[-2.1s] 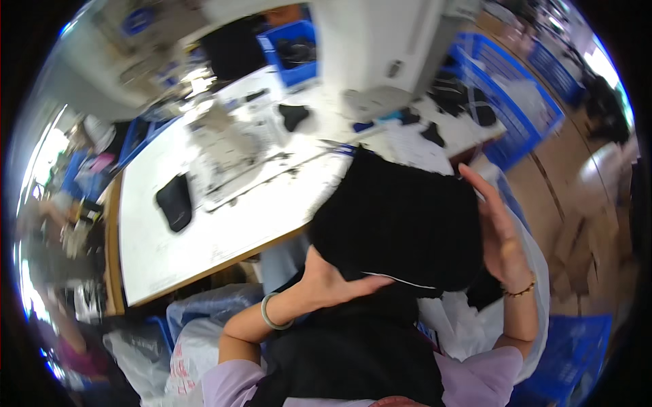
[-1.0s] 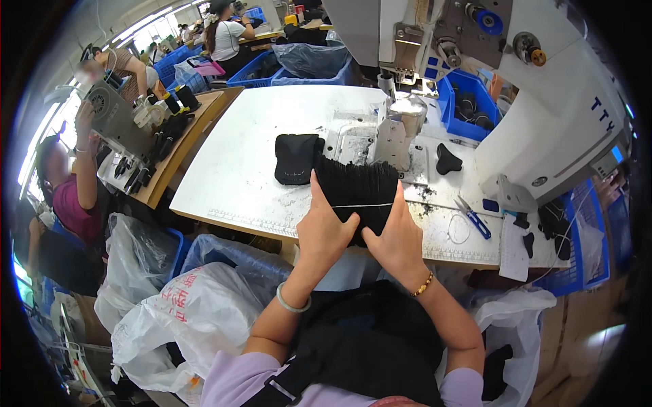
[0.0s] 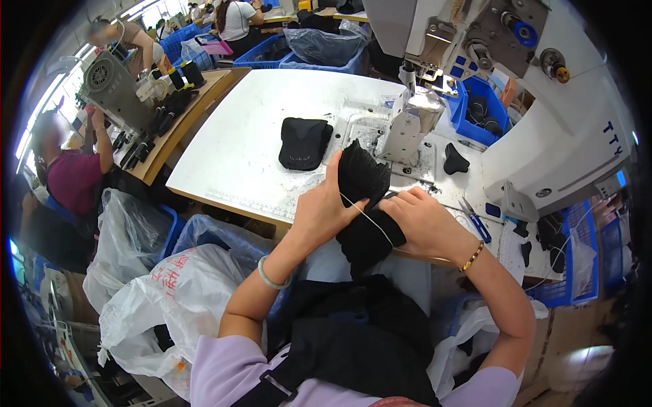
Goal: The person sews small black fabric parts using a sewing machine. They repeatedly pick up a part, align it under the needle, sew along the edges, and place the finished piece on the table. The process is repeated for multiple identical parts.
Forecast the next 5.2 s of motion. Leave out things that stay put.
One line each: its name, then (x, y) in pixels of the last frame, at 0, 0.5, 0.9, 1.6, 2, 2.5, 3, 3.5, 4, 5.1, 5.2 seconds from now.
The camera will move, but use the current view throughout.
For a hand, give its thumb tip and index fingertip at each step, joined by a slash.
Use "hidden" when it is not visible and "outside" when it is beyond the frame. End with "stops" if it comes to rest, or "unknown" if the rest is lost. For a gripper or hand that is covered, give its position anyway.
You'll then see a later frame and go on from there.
banded bundle of black fabric pieces: (365, 203) (301, 150) (288, 79) (309, 90) stops
stack of chalk-marked black fabric pieces: hidden (440, 234) (399, 229) (397, 191) stops
black mesh shoe tongue piece: hidden hidden hidden hidden hidden (392, 202) (392, 202) (394, 201) (395, 152) stops
small black T-shaped patch: hidden hidden hidden hidden (447, 170) (446, 169) (447, 167) (449, 178) (405, 166) (398, 138) (397, 139)
left hand: (360, 200)/(336, 151) (286, 150)/(275, 127) (275, 70)/(286, 73) (317, 164)/(308, 129) (346, 175)/(350, 145) (376, 196)/(379, 169) (380, 190)/(376, 167) (385, 189)/(383, 168) (384, 127)/(387, 126) (393, 133)/(396, 144) (391, 134)/(393, 146)
right hand: (393, 244)/(388, 215) (472, 232)/(455, 208) (409, 202)/(398, 206) (436, 181)/(438, 165) (445, 173)/(450, 164) (447, 173)/(454, 166) (451, 166)/(458, 159) (458, 171)/(462, 172) (417, 164)/(420, 159) (411, 136)/(420, 139) (411, 137)/(419, 141)

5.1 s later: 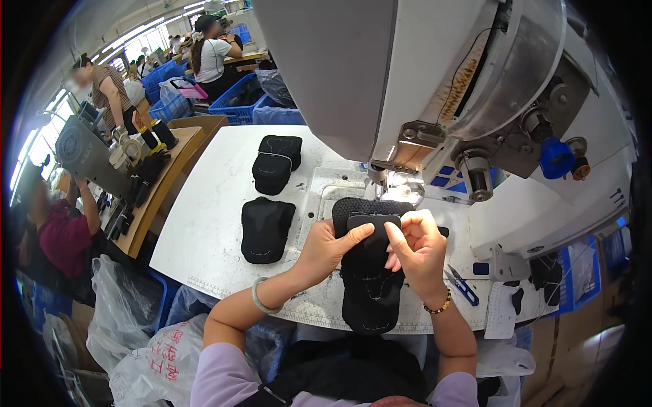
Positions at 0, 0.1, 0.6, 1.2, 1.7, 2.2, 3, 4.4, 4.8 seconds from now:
black mesh shoe tongue piece: (369, 239) (368, 239) (368, 240) (367, 240) (368, 239) (347, 232) (370, 211) (373, 215) (374, 219)
small black T-shaped patch: (373, 229) (372, 229) (373, 227) (371, 226) (370, 223) (356, 212) (367, 191) (369, 195) (370, 200)
left hand: (367, 226)/(372, 233) (365, 226)/(369, 234) (369, 225)/(372, 233) (370, 226)/(373, 231) (368, 220)/(372, 225) (345, 206)/(350, 209) (368, 176)/(375, 176) (374, 189)/(376, 190) (374, 194)/(373, 193)
right hand: (387, 228)/(398, 228) (388, 228)/(396, 230) (390, 225)/(398, 229) (388, 226)/(396, 231) (416, 238)/(413, 233) (375, 242)/(357, 231) (386, 236)/(379, 205) (386, 235)/(390, 208) (387, 238)/(389, 213)

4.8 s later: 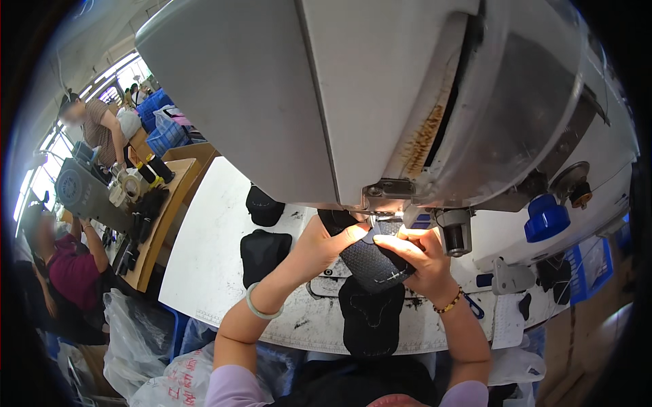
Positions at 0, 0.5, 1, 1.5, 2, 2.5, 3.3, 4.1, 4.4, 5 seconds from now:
black mesh shoe tongue piece: (367, 249) (363, 238) (363, 238) (366, 236) (366, 234) (368, 236) (365, 242) (367, 236) (370, 236) (377, 241)
small black T-shaped patch: (361, 230) (357, 221) (341, 221) (341, 220) (339, 227) (347, 232) (363, 244) (361, 239) (369, 240) (381, 247)
left hand: (363, 225)/(364, 223) (357, 213)/(365, 200) (355, 224)/(357, 220) (358, 221)/(360, 222) (355, 224)/(360, 224) (353, 214)/(355, 204) (360, 238)/(361, 232) (332, 254)/(346, 240) (346, 253)/(356, 238) (359, 266)/(372, 249)
right hand: (382, 265)/(381, 242) (393, 259)/(380, 237) (416, 250)/(400, 237) (414, 244)/(421, 250) (420, 226)/(420, 216) (423, 230)/(426, 221) (411, 240)/(417, 237) (395, 257)/(383, 253) (395, 257)/(383, 253) (403, 260)/(400, 258)

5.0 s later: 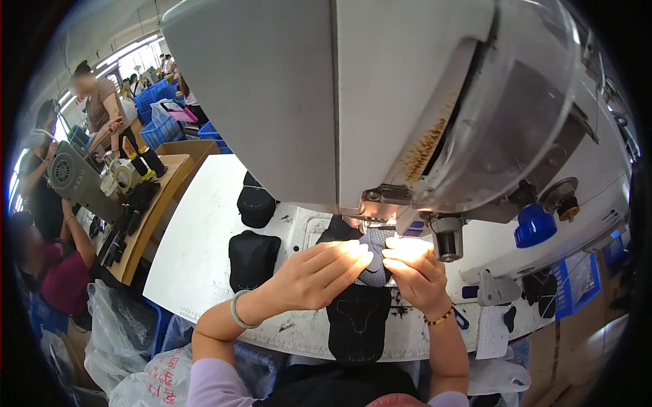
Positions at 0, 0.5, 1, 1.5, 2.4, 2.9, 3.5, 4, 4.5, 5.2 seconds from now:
black mesh shoe tongue piece: (367, 247) (363, 244) (361, 237) (360, 236) (366, 236) (353, 250) (363, 260) (360, 251) (356, 240) (356, 236)
small black T-shaped patch: (371, 253) (364, 243) (356, 233) (355, 231) (346, 244) (341, 252) (361, 260) (358, 245) (355, 234) hidden
left hand: (348, 271)/(362, 255) (343, 253)/(362, 242) (341, 233)/(350, 224) (341, 235)/(350, 227) (340, 249)/(355, 237) (331, 252)/(352, 235) (335, 272)/(359, 242) (339, 261)/(356, 234) (337, 241)/(352, 222) (327, 239)/(348, 226)
right hand: (391, 268)/(389, 265) (386, 265)/(376, 255) (377, 258)/(365, 246) (375, 254)/(372, 241) (373, 255)/(374, 242) (379, 251)/(378, 239) (372, 285)/(371, 276) (375, 271)/(372, 263) (379, 258)/(368, 248) (373, 256)/(375, 246)

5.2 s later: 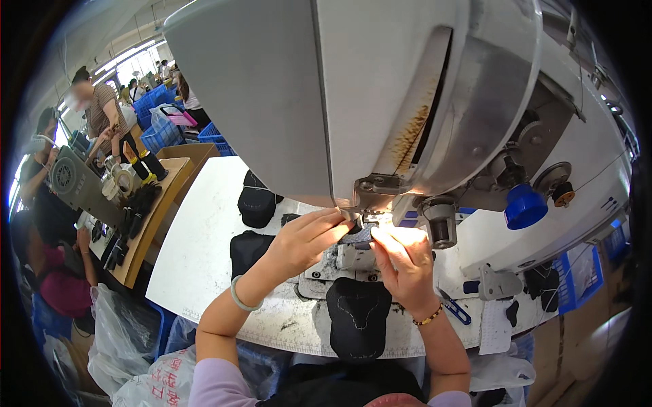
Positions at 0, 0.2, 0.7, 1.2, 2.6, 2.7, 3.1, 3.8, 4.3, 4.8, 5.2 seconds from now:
black mesh shoe tongue piece: (354, 233) (359, 235) (357, 234) (339, 255) (356, 252) (356, 250) (354, 245) (316, 224) (255, 261) stops
small black T-shaped patch: hidden hidden hidden (340, 243) (342, 234) (343, 228) (349, 226) (310, 213) (255, 250) stops
small black T-shaped patch: hidden hidden hidden hidden hidden hidden hidden (412, 261) (412, 261) (416, 257) (421, 249)
left hand: (326, 237)/(347, 223) (332, 244)/(348, 226) (346, 253)/(342, 226) (339, 230)/(349, 215) (354, 237)/(351, 224) (350, 233)/(349, 222) (341, 222)/(350, 219) (301, 207)/(308, 202) (240, 253)/(226, 252) (351, 311)/(352, 283) (354, 306)/(358, 283)
right hand: (372, 253)/(374, 242) (374, 250)/(373, 236) (374, 254)/(373, 241) (366, 267)/(358, 255) (401, 259)/(384, 249) (403, 262)/(382, 251) (383, 264)/(370, 253) (422, 256)/(417, 252) (458, 227)/(451, 216) (423, 262)/(429, 249) (428, 253)/(429, 246)

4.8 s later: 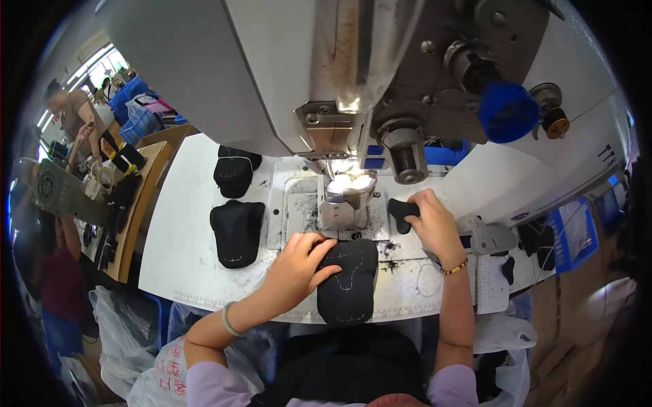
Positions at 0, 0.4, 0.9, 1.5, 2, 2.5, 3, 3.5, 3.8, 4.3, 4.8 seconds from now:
black mesh shoe tongue piece: (347, 280) (350, 278) (346, 276) (344, 242) (341, 235) (339, 235) (327, 208) (333, 207) (337, 209) (329, 204) (332, 197)
small black T-shaped patch: (402, 213) (405, 203) (356, 281) (347, 230) (343, 222) (341, 220) (330, 187) (329, 185) (327, 187) (321, 182) (318, 181)
left hand: (337, 273)/(334, 243) (339, 268)/(340, 243) (345, 265)/(336, 255) (344, 237)/(351, 222) (341, 225)/(348, 221) (335, 216)/(343, 211) (311, 178)/(322, 174) (318, 173)/(326, 164) (323, 185)/(326, 174) (319, 175)/(326, 165) (317, 173)/(319, 157)
right hand: (410, 218)/(415, 203) (413, 207)/(414, 200) (355, 289)/(360, 280) (359, 231)/(374, 227) (354, 222)/(372, 220) (367, 242)/(350, 247) (348, 218)/(335, 194) (349, 220)/(343, 195) (356, 219)/(351, 195) (362, 226)/(341, 193) (368, 216)/(349, 200)

